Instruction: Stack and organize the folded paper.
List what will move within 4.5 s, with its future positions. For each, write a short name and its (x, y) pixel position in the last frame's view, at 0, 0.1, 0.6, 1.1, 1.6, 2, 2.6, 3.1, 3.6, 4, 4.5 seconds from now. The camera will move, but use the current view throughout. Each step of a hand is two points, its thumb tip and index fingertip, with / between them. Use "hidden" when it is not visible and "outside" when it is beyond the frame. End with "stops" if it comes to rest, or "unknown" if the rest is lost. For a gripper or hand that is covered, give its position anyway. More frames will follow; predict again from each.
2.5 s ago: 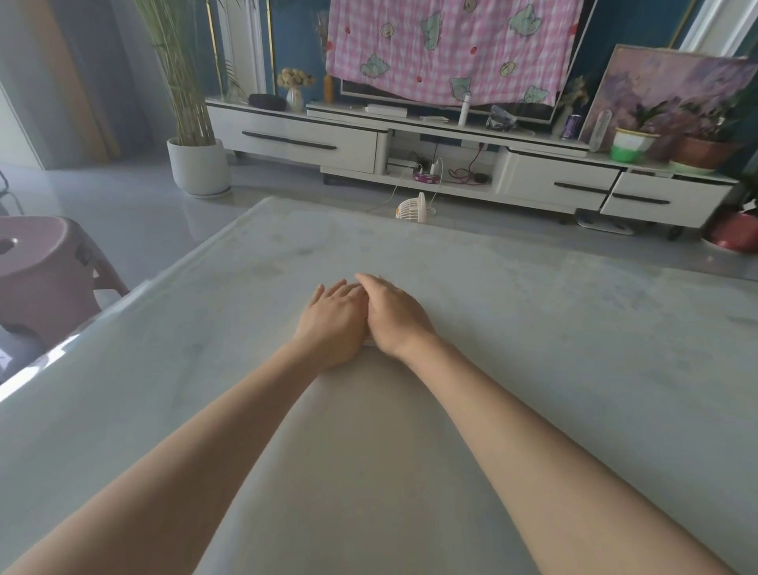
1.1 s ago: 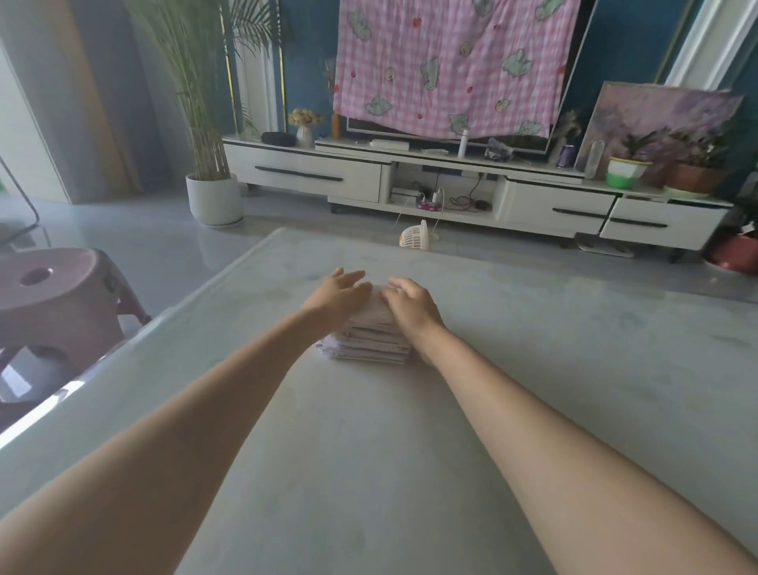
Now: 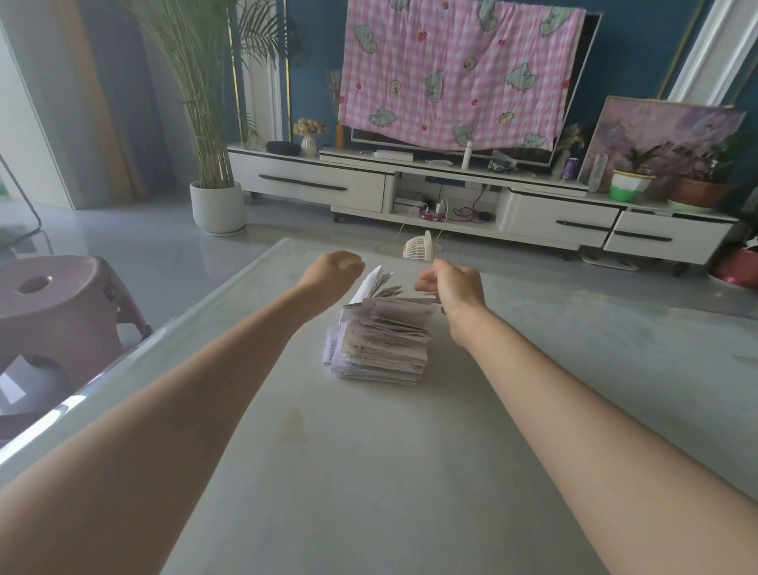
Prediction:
bundle of folded papers: (388, 332) (388, 332) (379, 358) (376, 359) (392, 437) (392, 437) (392, 437) (381, 444) (394, 459) (387, 455) (388, 424)
folded printed white sheet: hidden hidden (368, 333) (366, 328) (375, 332) (343, 401) (343, 401) (360, 369) (396, 453) (389, 457) (388, 431)
left hand: (359, 259)/(359, 256) (374, 259)/(370, 271) (371, 322)/(378, 303) (375, 302)/(378, 289) (386, 261)/(383, 274) (352, 271)/(360, 271) (352, 546)/(305, 356) (337, 395)/(333, 403) (357, 446)/(372, 418) (396, 489)/(337, 435) (405, 483)/(345, 408)
right hand: (434, 264)/(415, 276) (431, 260)/(410, 279) (386, 332)/(385, 332) (391, 313)/(382, 314) (403, 284)/(392, 293) (436, 321)/(423, 322) (465, 411)/(428, 357) (428, 474)/(401, 452) (443, 420)/(462, 456) (410, 465)/(434, 439) (396, 459)/(417, 408)

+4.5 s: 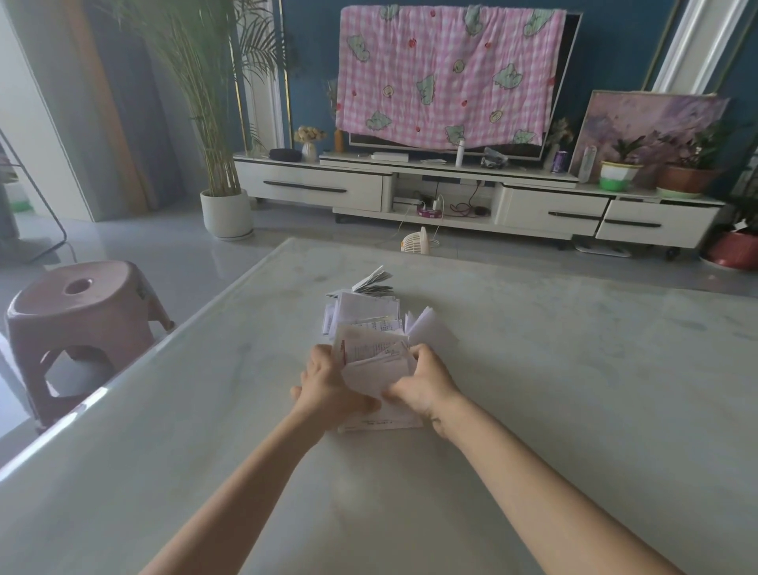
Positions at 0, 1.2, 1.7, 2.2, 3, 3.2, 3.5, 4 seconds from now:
bundle of folded papers: (375, 377) (373, 378) (383, 372) (388, 403) (388, 403) (389, 407) (376, 427) (370, 413)
small folded white paper: (428, 330) (428, 330) (428, 330) (428, 330) (430, 347) (425, 329) (380, 391) (376, 379)
left hand: (382, 403)/(340, 359) (389, 394)/(362, 358) (331, 348)/(342, 347) (340, 337)/(347, 334) (383, 360)/(376, 324) (384, 394)/(386, 388) (394, 448)/(388, 416) (374, 423)/(374, 408)
right hand: (378, 393)/(395, 359) (398, 342)/(396, 363) (398, 369)/(407, 345) (428, 341)/(442, 326) (437, 349)/(441, 343) (441, 330)/(440, 303) (409, 410)/(395, 407) (365, 414)/(377, 411)

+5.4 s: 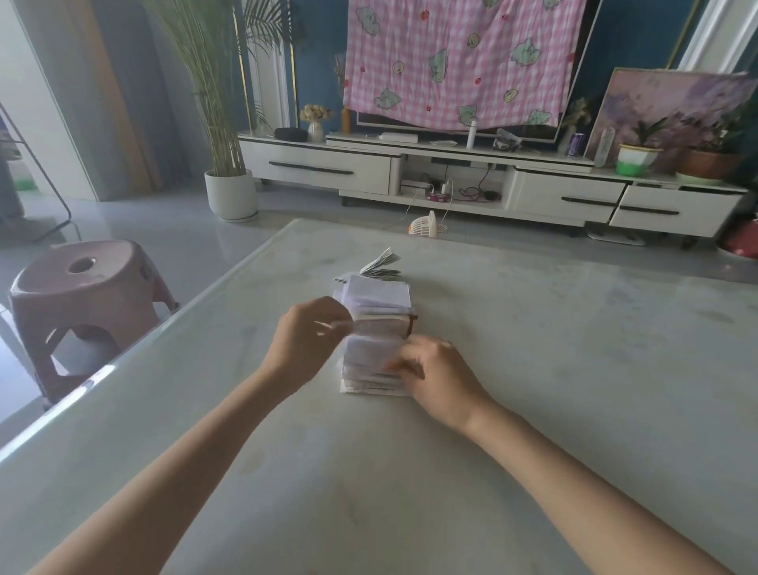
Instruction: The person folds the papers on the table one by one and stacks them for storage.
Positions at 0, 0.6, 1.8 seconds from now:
folded leaflet with orange stripe: (370, 325) (377, 357) (388, 360)
left hand: (344, 325)/(350, 327) (338, 357)/(361, 348) (378, 385)/(376, 367)
right hand: (396, 368)/(381, 368) (378, 390)/(391, 391) (420, 349)/(418, 341)

